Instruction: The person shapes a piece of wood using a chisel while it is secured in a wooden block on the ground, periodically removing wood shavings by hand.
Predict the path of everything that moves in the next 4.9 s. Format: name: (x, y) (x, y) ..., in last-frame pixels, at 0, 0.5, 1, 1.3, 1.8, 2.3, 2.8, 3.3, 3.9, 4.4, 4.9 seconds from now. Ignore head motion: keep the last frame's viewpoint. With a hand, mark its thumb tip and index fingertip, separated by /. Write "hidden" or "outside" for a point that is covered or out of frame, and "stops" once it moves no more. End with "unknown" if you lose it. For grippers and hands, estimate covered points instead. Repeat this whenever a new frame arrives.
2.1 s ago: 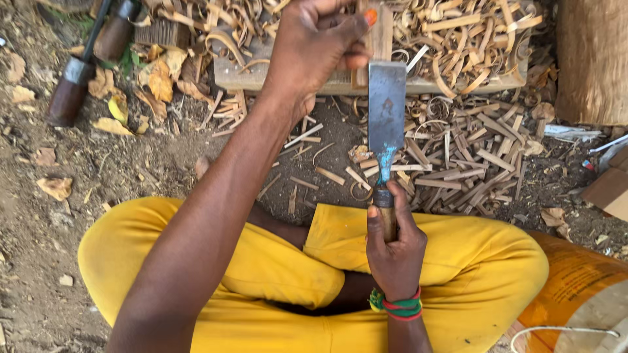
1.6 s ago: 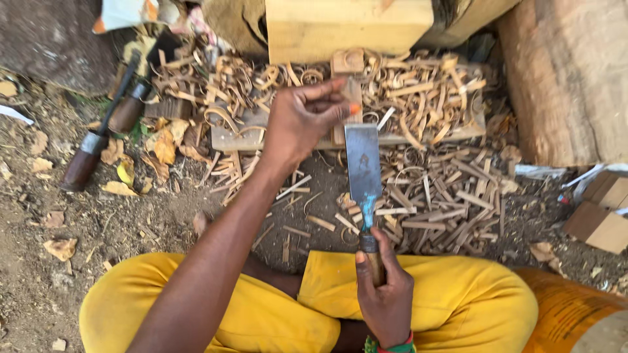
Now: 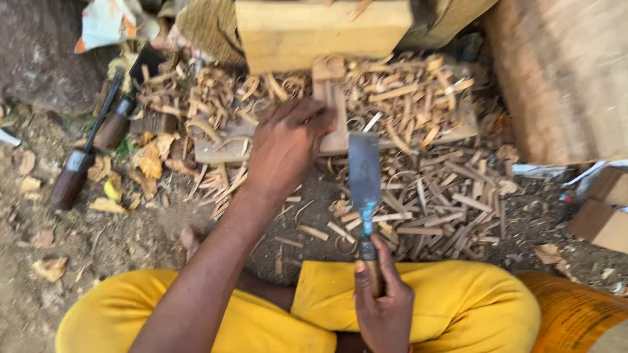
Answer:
wide flat chisel with wooden handle: (366, 208) (369, 207) (367, 202) (368, 203) (367, 203) (367, 202) (370, 201) (366, 195) (364, 194) (345, 151) (381, 205)
small thin wood strip: (329, 98) (333, 91) (337, 94) (341, 91) (335, 91) (336, 91) (338, 88) (340, 89) stops
left hand: (325, 127)/(332, 113) (310, 126)/(335, 108) (326, 124)/(334, 109) (313, 128)/(345, 106) (322, 124)/(340, 106) (319, 121)/(337, 109) (330, 117)/(336, 105) (320, 120)/(339, 100) (346, 164)/(347, 147) (329, 135)/(341, 111) (331, 126)/(343, 113)
right hand: (357, 265)/(371, 236) (361, 267)/(378, 239) (358, 260)/(375, 233) (359, 262)/(377, 234) (356, 264)/(375, 233) (358, 263)/(375, 232) (361, 263)/(379, 232) (362, 261)/(379, 229) (355, 257)/(369, 217) (332, 213)/(346, 174) (369, 262)/(386, 234)

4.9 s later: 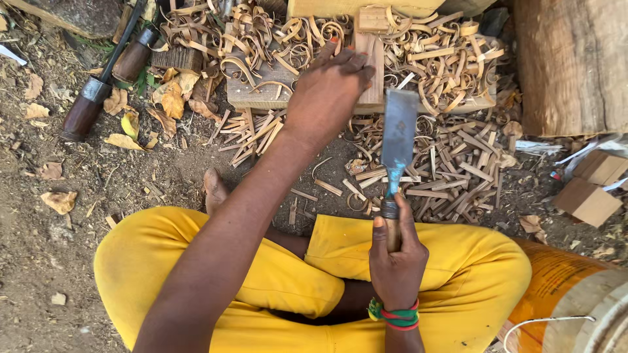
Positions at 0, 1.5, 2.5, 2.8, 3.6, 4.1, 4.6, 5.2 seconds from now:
wide flat chisel with wooden handle: (395, 167) (378, 165) (380, 158) (380, 155) (377, 155) (378, 155) (377, 154) (369, 112)
left hand: (354, 86)/(367, 74) (350, 84)/(352, 82) (349, 83)/(366, 60) (347, 83)/(369, 59) (347, 86)/(366, 57) (348, 87)/(367, 57) (348, 85)/(367, 57) (370, 96)/(377, 67)
right hand: (378, 218)/(396, 194) (367, 219)/(384, 195) (369, 216)/(388, 186) (368, 214)/(387, 185) (365, 214)/(383, 185) (366, 216)/(385, 187) (367, 217)/(382, 182) (354, 168)/(374, 132)

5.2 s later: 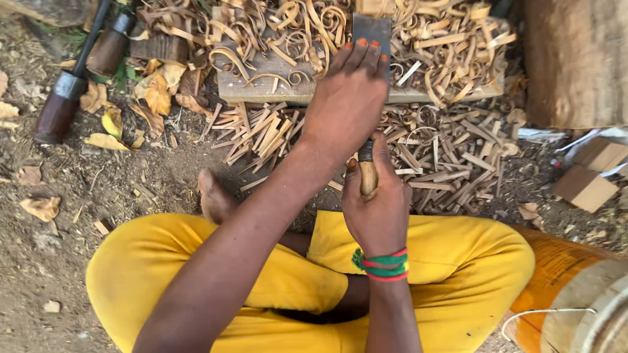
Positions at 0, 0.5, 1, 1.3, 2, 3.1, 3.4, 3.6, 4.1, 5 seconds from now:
wide flat chisel with wooden handle: (370, 103) (414, 159) (385, 158) (401, 142) (420, 157) (380, 152) (384, 153) (385, 155) (391, 148) (379, 104)
left hand: (370, 85)/(378, 53) (355, 76)/(377, 53) (347, 75)/(365, 52) (344, 75)/(363, 50) (348, 72)/(364, 55) (351, 69)/(361, 52) (352, 65)/(365, 50) (347, 65)/(367, 48) (350, 76)/(372, 51) (362, 83)/(370, 67)
right hand: (355, 164)/(377, 126) (391, 215)/(415, 184) (371, 213)/(391, 185) (385, 202)/(409, 176) (402, 219)/(424, 191) (364, 208)/(386, 181) (370, 210)/(390, 182) (373, 214)/(393, 186) (379, 212)/(399, 182) (363, 166)/(377, 128)

